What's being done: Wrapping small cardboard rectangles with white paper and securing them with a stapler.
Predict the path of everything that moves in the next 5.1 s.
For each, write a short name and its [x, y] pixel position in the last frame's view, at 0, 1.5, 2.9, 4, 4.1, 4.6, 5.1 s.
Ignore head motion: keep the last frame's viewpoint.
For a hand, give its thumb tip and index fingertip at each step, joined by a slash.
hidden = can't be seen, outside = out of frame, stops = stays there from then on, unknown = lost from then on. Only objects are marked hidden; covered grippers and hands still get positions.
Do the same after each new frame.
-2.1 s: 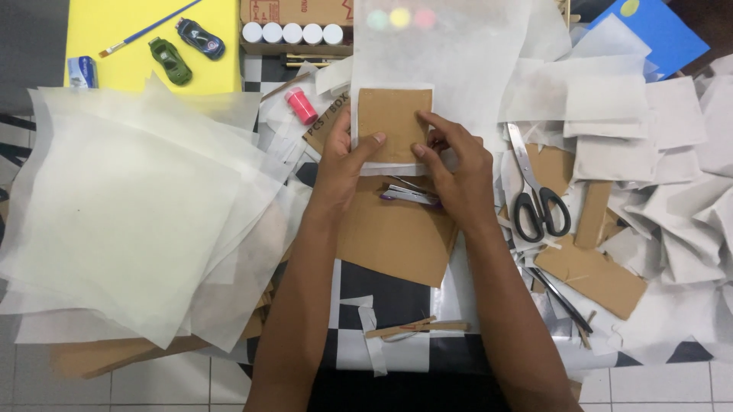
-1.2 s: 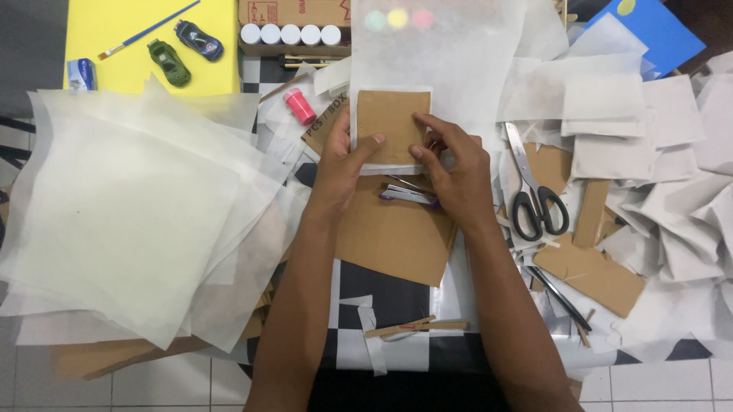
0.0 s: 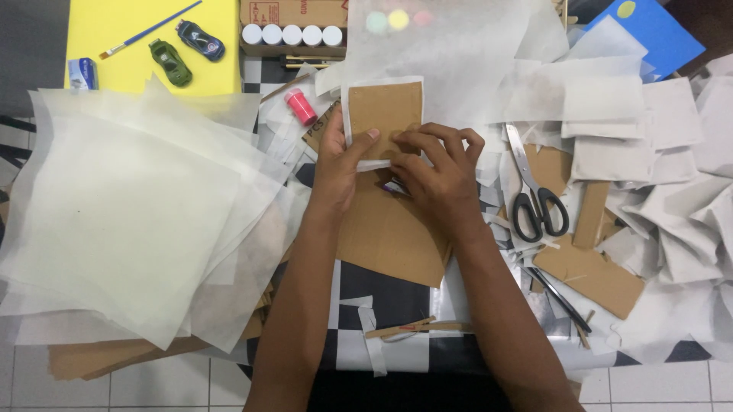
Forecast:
small brown cardboard rectangle: [386, 119] [380, 119] [392, 128] [400, 131] [397, 130] [388, 126] [383, 129]
translucent white paper sheet: [435, 63] [434, 62] [425, 70] [430, 75] [427, 76] [420, 70] [411, 73]
purple metal stapler: [395, 188] [395, 188] [395, 188] [395, 188] [395, 188] [418, 199] [423, 187]
left hand: [379, 130]/[364, 95] [375, 130]/[356, 95] [395, 164]/[370, 110] [397, 166]/[377, 116] [398, 164]/[377, 116] [391, 159]/[366, 117] [393, 168]/[365, 124]
right hand: [391, 156]/[391, 159] [403, 153]/[410, 158] [411, 160]/[423, 145] [417, 162]/[437, 147] [418, 160]/[438, 145] [387, 194]/[406, 169] [396, 187]/[408, 171]

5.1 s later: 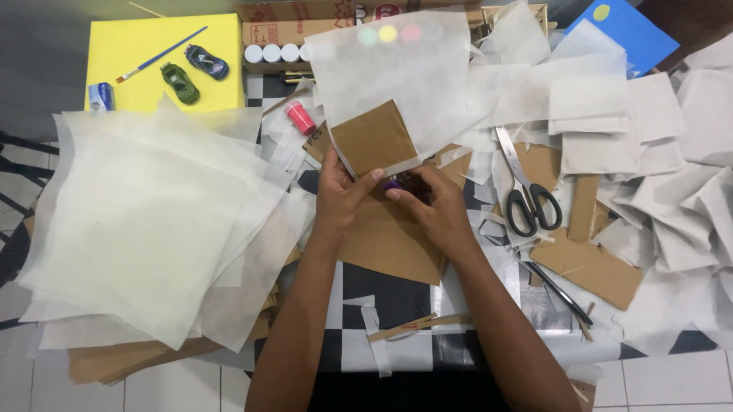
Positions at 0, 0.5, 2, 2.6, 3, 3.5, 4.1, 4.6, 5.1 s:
small brown cardboard rectangle: [373, 137] [375, 145] [382, 150] [384, 147] [386, 149] [375, 139] [387, 157] [379, 157] [389, 156]
translucent white paper sheet: [396, 85] [390, 89] [397, 90] [393, 88] [396, 91] [387, 88] [393, 95] stops
purple metal stapler: [402, 185] [400, 183] [405, 184] [406, 179] [408, 180] [438, 176] [465, 170] [476, 175] [467, 175]
left hand: [384, 173]/[356, 134] [384, 174]/[359, 139] [388, 177]/[367, 148] [387, 176]/[367, 148] [390, 177]/[372, 147] [382, 173]/[364, 143] [383, 158]/[369, 138] [373, 145]/[353, 123] [375, 147]/[358, 137]
right hand: [388, 192]/[399, 176] [392, 189]/[400, 182] [393, 187]/[403, 181] [400, 185]/[407, 184] [404, 185]/[410, 184] [438, 171]/[430, 162] [423, 176]/[445, 169] [439, 166]/[459, 164] [423, 173]/[446, 170]

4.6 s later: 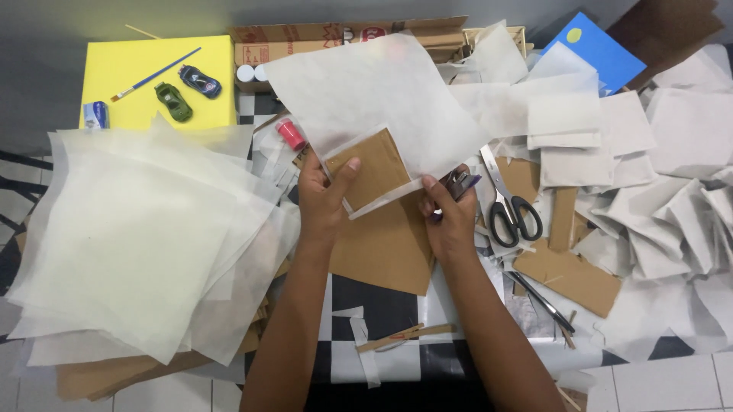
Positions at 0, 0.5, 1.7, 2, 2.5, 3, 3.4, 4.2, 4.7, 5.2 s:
small brown cardboard rectangle: [366, 169] [376, 168] [395, 159] [395, 157] [397, 159] [401, 167] [403, 165] [387, 156] [393, 157] [397, 155]
translucent white paper sheet: [372, 112] [377, 111] [347, 132] [348, 131] [353, 133] [354, 137] [360, 135] [344, 134] stops
purple metal stapler: [458, 187] [449, 186] [465, 181] [463, 180] [467, 180] [467, 180] [469, 171] [452, 192] [452, 185] [452, 179]
left hand: [359, 158]/[340, 138] [362, 160]/[346, 150] [383, 179]/[364, 169] [383, 178]/[364, 170] [384, 172]/[360, 163] [384, 170]/[355, 162] [387, 170]/[358, 160] [371, 171]/[353, 161] [377, 174]/[357, 161] [392, 196]/[377, 188]
right hand: [425, 177]/[443, 176] [409, 185]/[431, 181] [425, 183]/[446, 179] [425, 176]/[446, 175] [422, 175]/[448, 175] [425, 177]/[450, 175] [427, 171]/[453, 169] [406, 194]/[436, 185] [407, 185]/[435, 176] [412, 183]/[432, 165]

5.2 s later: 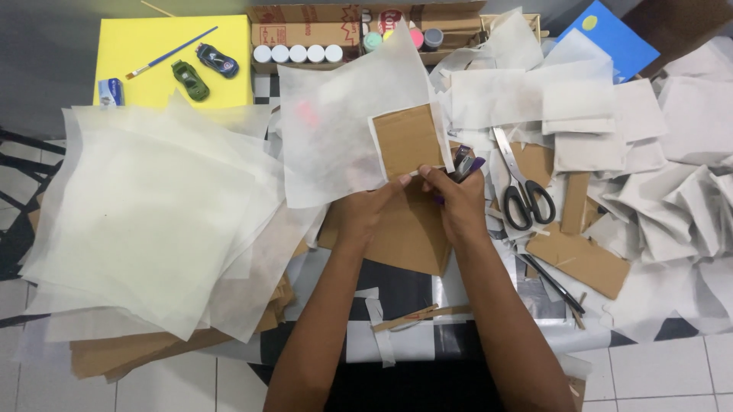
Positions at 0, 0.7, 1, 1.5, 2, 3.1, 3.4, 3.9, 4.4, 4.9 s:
small brown cardboard rectangle: [409, 142] [396, 141] [393, 140] [399, 146] [397, 146] [391, 143] [393, 147] [398, 152] stops
translucent white paper sheet: [361, 118] [350, 125] [346, 124] [356, 124] [355, 125] [345, 124] [349, 127] [356, 129] stops
purple metal stapler: [463, 167] [446, 183] [424, 187] [417, 189] [422, 186] [426, 178] [416, 185] stops
left hand: [405, 182]/[389, 174] [409, 181]/[387, 167] [405, 185]/[385, 167] [407, 186]/[387, 162] [406, 186]/[388, 162] [400, 176]/[383, 153] [403, 185]/[383, 161] [409, 193]/[390, 164] stops
right hand: [422, 170]/[442, 153] [453, 167]/[434, 159] [420, 186]/[419, 174] [412, 194]/[418, 177] [412, 189]/[421, 165] [429, 180]/[413, 174] [413, 189]/[419, 172] [411, 187]/[419, 173] [417, 186]/[422, 180] [413, 186]/[421, 166]

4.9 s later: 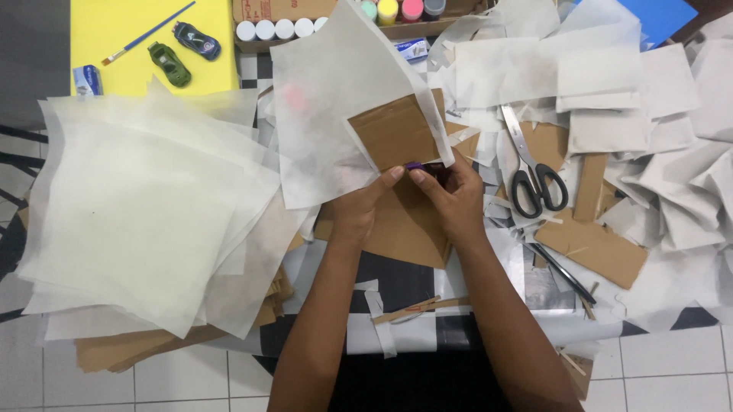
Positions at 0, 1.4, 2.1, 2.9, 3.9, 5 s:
small brown cardboard rectangle: [395, 134] [373, 127] [405, 152] [374, 138] hidden hidden
translucent white paper sheet: [348, 106] [330, 104] [372, 110] [322, 126] [312, 118] [260, 106]
purple metal stapler: [421, 169] [431, 165] [483, 179] [473, 205] [428, 209] [403, 93]
left hand: [410, 173]/[386, 145] [391, 161]/[390, 146] [405, 177]/[391, 150] [363, 174]/[349, 162] [360, 170]/[300, 144] [404, 107]/[394, 84]
right hand: [412, 170]/[421, 148] [424, 173]/[431, 158] [448, 173]/[464, 162] [440, 204]/[457, 178] [423, 221]/[422, 185] [394, 119]/[405, 66]

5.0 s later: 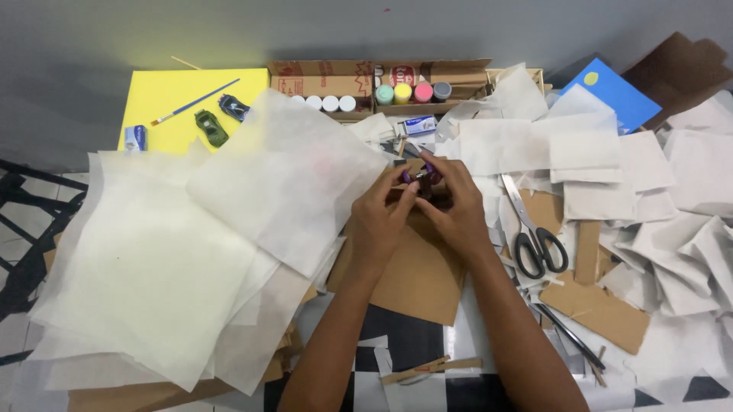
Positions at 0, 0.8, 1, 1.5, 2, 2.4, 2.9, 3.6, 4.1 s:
purple metal stapler: [418, 175] [432, 170] [437, 170] [448, 194] [380, 201] [381, 200] [383, 202] [416, 204] [424, 206]
left hand: [419, 187]/[410, 167] [383, 174]/[385, 163] [381, 179]/[384, 165] [450, 197]/[455, 185] [442, 206]/[447, 195] [439, 208]/[445, 201] [440, 201]/[447, 200] [374, 193]/[379, 185] [396, 216]/[387, 195]
right hand: [409, 196]/[421, 154] [469, 168]/[477, 154] [485, 169]/[489, 156] [455, 197]/[455, 176] [461, 208]/[459, 196] [461, 213]/[457, 206] [462, 209]/[457, 206] [463, 208]/[456, 196] [473, 206]/[468, 190]

